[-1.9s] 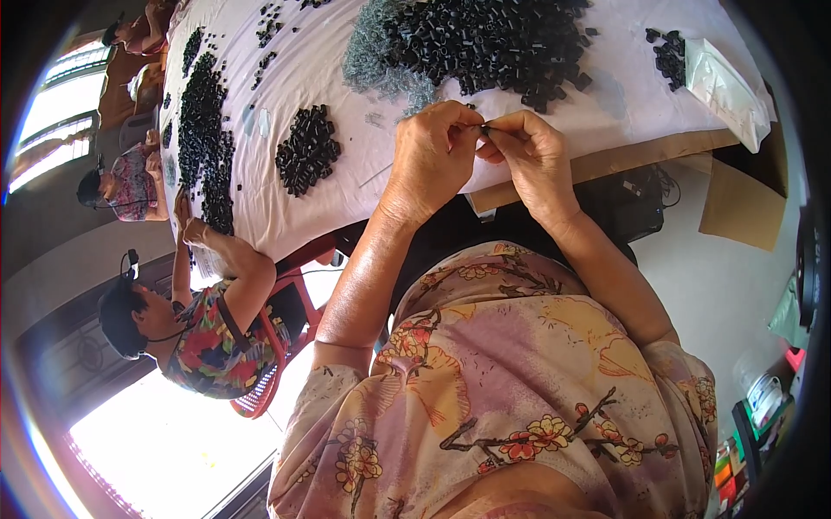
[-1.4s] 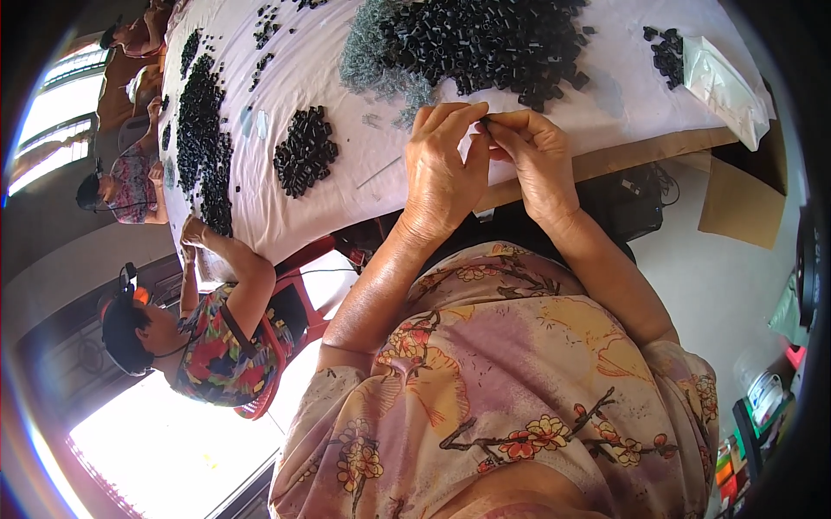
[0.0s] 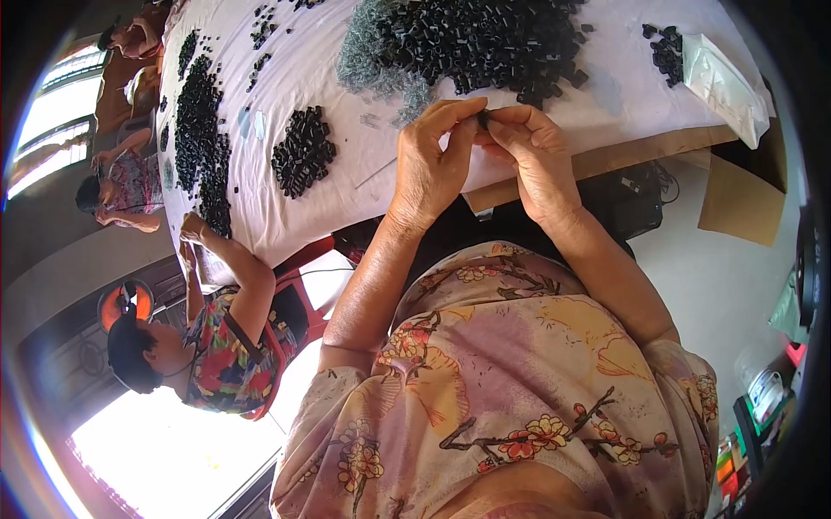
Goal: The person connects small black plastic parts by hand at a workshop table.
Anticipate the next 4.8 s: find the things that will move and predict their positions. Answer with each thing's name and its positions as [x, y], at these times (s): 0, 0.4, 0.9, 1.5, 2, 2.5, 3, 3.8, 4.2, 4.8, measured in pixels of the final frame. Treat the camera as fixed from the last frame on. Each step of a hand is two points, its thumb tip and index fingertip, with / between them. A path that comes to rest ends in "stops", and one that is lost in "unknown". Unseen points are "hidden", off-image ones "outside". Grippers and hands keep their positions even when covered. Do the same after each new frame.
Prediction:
left hand: [468, 126]/[481, 105] [476, 132]/[481, 107] [478, 135]/[479, 111] [473, 130]/[481, 112] [467, 120]/[475, 114] [469, 121]/[477, 113] [478, 139]/[480, 111] [468, 129]/[476, 115] [480, 137]/[486, 122] [471, 130]/[472, 120]

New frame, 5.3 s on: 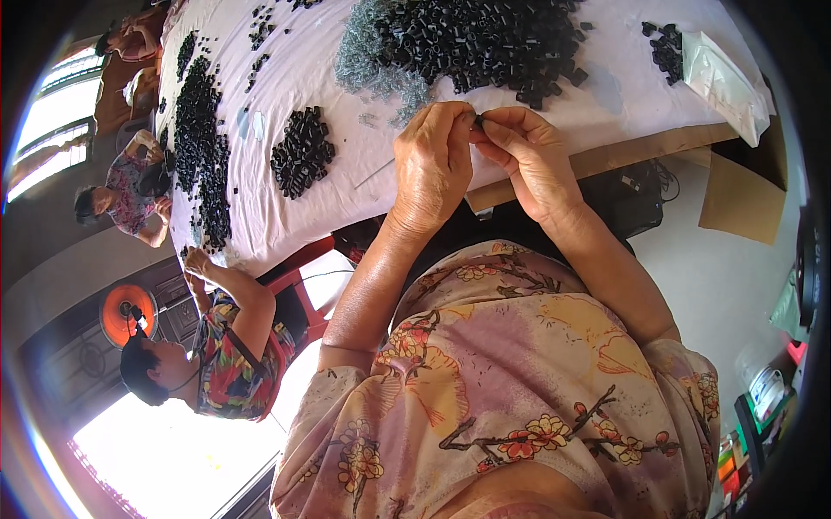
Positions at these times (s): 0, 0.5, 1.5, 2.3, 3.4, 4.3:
small black plastic part: [478, 122] [481, 123] [473, 127] [409, 106] [324, 89] [324, 89]
left hand: [465, 118]/[465, 116] [473, 116]/[469, 119] [473, 139]/[472, 118] [414, 112]/[407, 113] [456, 108]/[457, 101] [477, 123]/[476, 111]
right hand: [491, 125]/[483, 118] [489, 128]/[487, 117] [485, 132]/[481, 115] [500, 114]/[492, 109] [512, 110]/[502, 108] [498, 118]/[491, 110]

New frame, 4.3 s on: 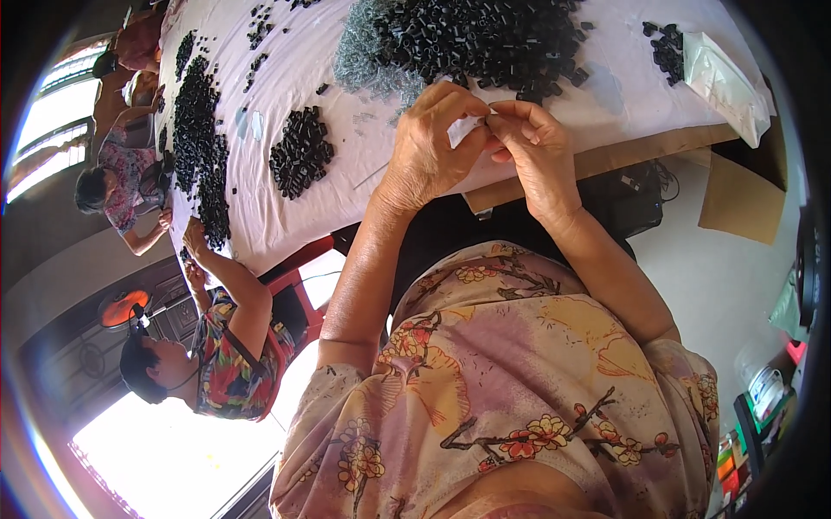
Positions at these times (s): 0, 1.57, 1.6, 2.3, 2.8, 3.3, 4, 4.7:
left hand: [475, 124]/[475, 111] [461, 116]/[461, 111] [465, 116]/[465, 110] [454, 120]/[452, 114] [466, 118]/[464, 112] [454, 115]/[455, 110] [464, 114]/[462, 108] [474, 110]/[478, 101]
right hand: [497, 119]/[490, 111] [501, 115]/[494, 113] [500, 115]/[493, 113] [501, 114]/[495, 109] [512, 110]/[501, 104] [514, 109]/[502, 104] [511, 110]/[502, 104] [502, 114]/[494, 107]

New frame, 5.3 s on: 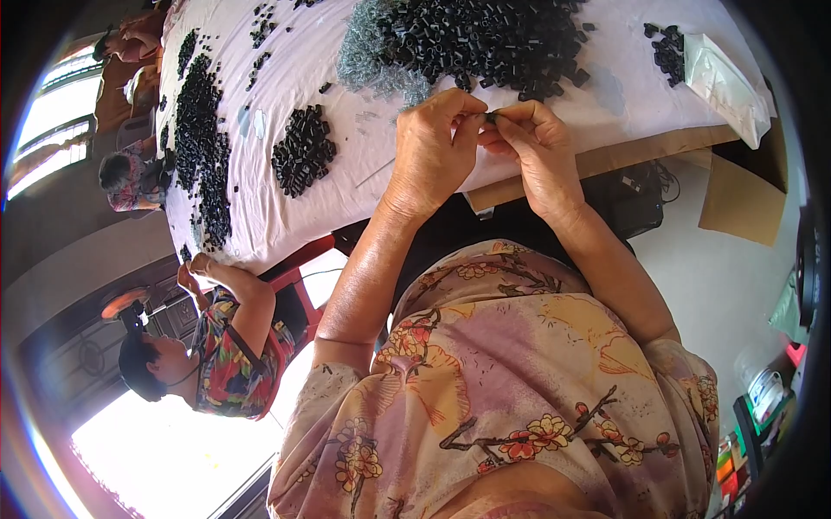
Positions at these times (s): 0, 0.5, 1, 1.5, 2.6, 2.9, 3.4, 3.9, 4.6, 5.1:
left hand: [473, 117]/[477, 110] [477, 114]/[482, 110] [474, 113]/[481, 106] [486, 125]/[490, 101] [471, 121]/[469, 113] [473, 123]/[472, 115] [479, 131]/[482, 124] [485, 136]/[484, 127] [488, 138]/[494, 112] [488, 135]/[491, 110]

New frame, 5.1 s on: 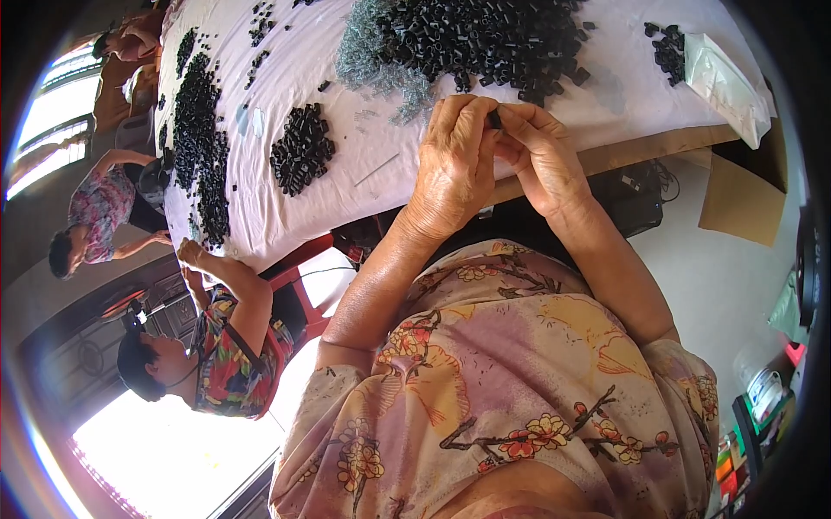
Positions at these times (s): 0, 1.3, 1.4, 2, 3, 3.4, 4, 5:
small black plastic part: [493, 119] [492, 119] [492, 119] [487, 126] [483, 125] [478, 131] [479, 122] [391, 108]
right hand: [507, 112]/[500, 111] [505, 114]/[500, 111] [505, 115]/[500, 111] [499, 120]/[490, 112] [496, 121]/[487, 115] [494, 125]/[486, 121] [495, 123]/[489, 119] [501, 114]/[492, 116]

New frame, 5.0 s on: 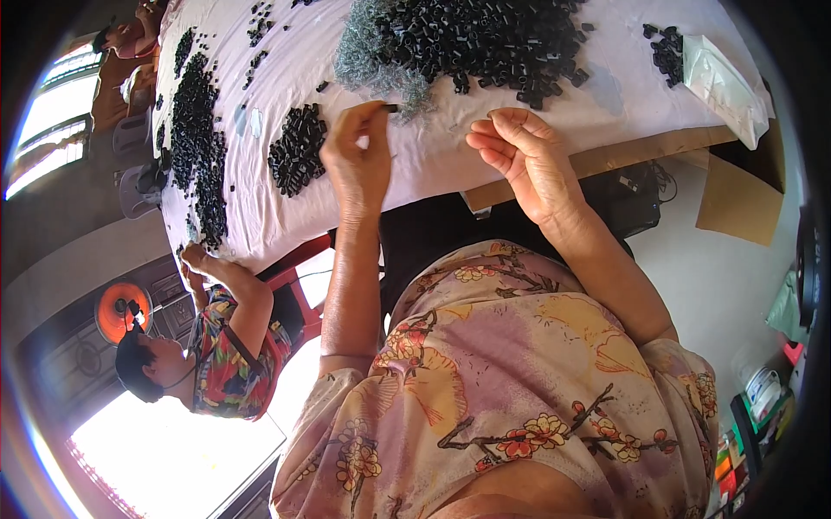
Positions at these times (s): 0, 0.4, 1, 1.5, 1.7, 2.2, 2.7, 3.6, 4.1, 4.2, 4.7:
small black plastic part: [391, 108] [367, 119] [334, 137] stops
small black plastic part: hidden hidden hidden hidden hidden [467, 91] [475, 98] [491, 113] [490, 113] [489, 116] [484, 119]
small black plastic part: hidden hidden hidden hidden [468, 82] [474, 91] [479, 99] stops
left hand: [381, 115]/[380, 107] [348, 126]/[346, 123] [464, 99]/[464, 86] [461, 88]/[463, 75] [464, 88]/[462, 74] [465, 94]/[462, 85] [466, 106]/[464, 102] [452, 115]/[452, 110] [443, 131]/[443, 130] [446, 130]/[445, 128] [467, 121]/[467, 117]

